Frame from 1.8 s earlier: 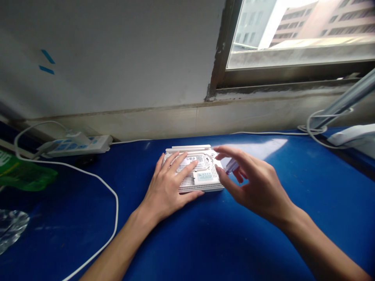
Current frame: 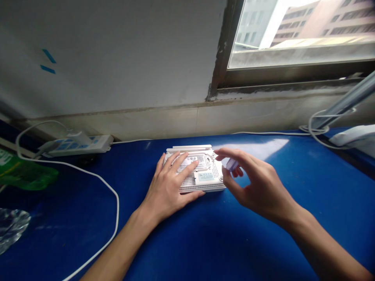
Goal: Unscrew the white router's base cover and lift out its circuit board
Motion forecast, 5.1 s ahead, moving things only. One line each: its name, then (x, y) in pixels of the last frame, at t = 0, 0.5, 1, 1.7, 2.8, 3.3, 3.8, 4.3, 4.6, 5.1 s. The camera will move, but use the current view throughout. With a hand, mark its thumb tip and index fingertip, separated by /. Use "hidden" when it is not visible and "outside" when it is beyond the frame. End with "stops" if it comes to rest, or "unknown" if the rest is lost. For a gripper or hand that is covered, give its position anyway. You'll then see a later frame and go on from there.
white router: (195, 169) (195, 169) (195, 169) (195, 169) (195, 169) (195, 169) (196, 170) (191, 170) (203, 174) (202, 167)
screwdriver with translucent purple handle: (230, 166) (230, 166) (226, 165) (239, 156) (275, 140) (269, 143) (256, 145) (246, 149) (241, 153) (239, 159)
small dark screw: hidden hidden (222, 179) (223, 176) (236, 165) (237, 168) (237, 168) (237, 168) hidden hidden
left hand: (200, 191)/(198, 161) (200, 191)/(198, 161) (200, 191)/(198, 161) (198, 190)/(199, 162) (232, 164)/(240, 167) (232, 163)/(238, 162) (191, 169)/(192, 158) (183, 172)/(180, 157) (201, 202)/(196, 172) (202, 197)/(205, 166)
right hand: (225, 169)/(214, 154) (222, 171)/(220, 150) (223, 172)/(217, 150) (229, 166)/(239, 135) (262, 146)/(274, 123) (256, 150)/(266, 125) (243, 153)/(260, 126) (232, 157)/(257, 128) (227, 163)/(248, 133) (224, 169)/(243, 140)

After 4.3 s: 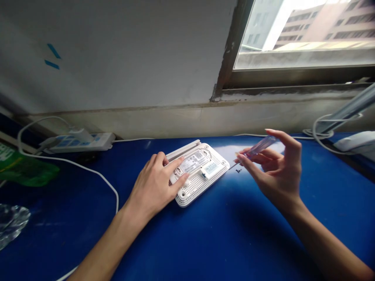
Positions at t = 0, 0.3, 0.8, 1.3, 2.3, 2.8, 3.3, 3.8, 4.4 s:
white router: (194, 171) (206, 176) (205, 168) stops
screwdriver with translucent purple handle: (252, 151) (247, 156) (245, 162) (236, 170) (233, 171) (233, 169) (234, 172) (236, 170) (235, 175)
left hand: (186, 173)/(183, 158) (205, 204)/(200, 173) (205, 198)/(209, 168) (203, 197)/(208, 166) stops
right hand: (238, 159)/(264, 131) (232, 165)/(255, 136) (229, 171)/(250, 143) (227, 177)/(234, 155) (227, 169)/(204, 153) (221, 169)/(207, 160) (225, 168)/(204, 152) (226, 167)/(209, 147) (228, 177)/(217, 170)

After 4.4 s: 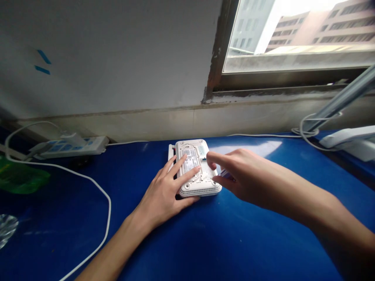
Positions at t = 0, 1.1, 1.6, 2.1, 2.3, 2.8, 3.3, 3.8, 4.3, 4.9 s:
right hand: (218, 176)/(208, 170) (222, 176)/(210, 173) (219, 172)/(196, 161) (218, 170)/(197, 159) (222, 176)/(196, 165) (221, 175)/(195, 163) (215, 174)/(199, 166) (216, 177)/(196, 167) (214, 175)/(199, 170) (211, 173)/(204, 177)

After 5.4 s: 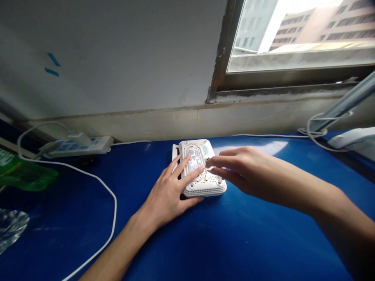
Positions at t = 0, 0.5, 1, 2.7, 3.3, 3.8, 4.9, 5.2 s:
right hand: (217, 171)/(207, 173) (221, 174)/(197, 166) (218, 178)/(202, 171) unknown

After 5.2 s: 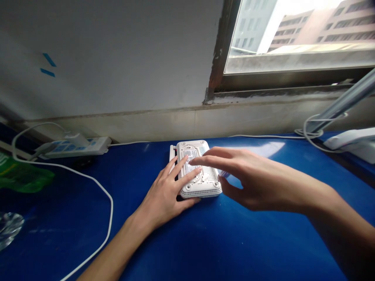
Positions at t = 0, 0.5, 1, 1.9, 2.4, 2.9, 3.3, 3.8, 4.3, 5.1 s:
right hand: (221, 176)/(189, 161) (212, 171)/(198, 170) (216, 173)/(192, 166) (217, 174)/(190, 166) (216, 178)/(200, 174) (214, 174)/(199, 168) (214, 175)/(200, 171) (219, 174)/(202, 172) (220, 174)/(197, 166) (218, 176)/(195, 168)

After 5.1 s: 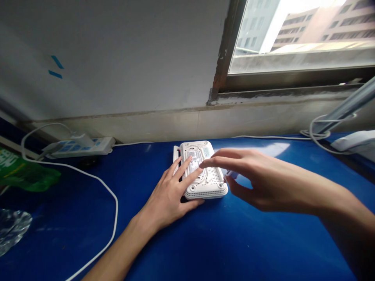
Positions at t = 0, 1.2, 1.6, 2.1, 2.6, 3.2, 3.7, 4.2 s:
screwdriver with translucent purple handle: (231, 174) (229, 173) (227, 176) (229, 174) (230, 172) (230, 173) (237, 166) (255, 156)
small dark screw: hidden hidden hidden hidden hidden hidden (222, 182) (233, 176)
left hand: (198, 199)/(202, 167) (199, 199)/(201, 167) (198, 198)/(202, 167) (198, 199)/(202, 166) (198, 199)/(201, 167) (198, 199)/(202, 167) (200, 199)/(202, 166) (231, 184)/(228, 173)
right hand: (223, 177)/(200, 169) (222, 178)/(200, 170) (218, 182)/(203, 176) (217, 177)/(206, 178) (224, 177)/(197, 165) (226, 178)/(199, 159) (231, 170)/(206, 152) (244, 164)/(225, 141)

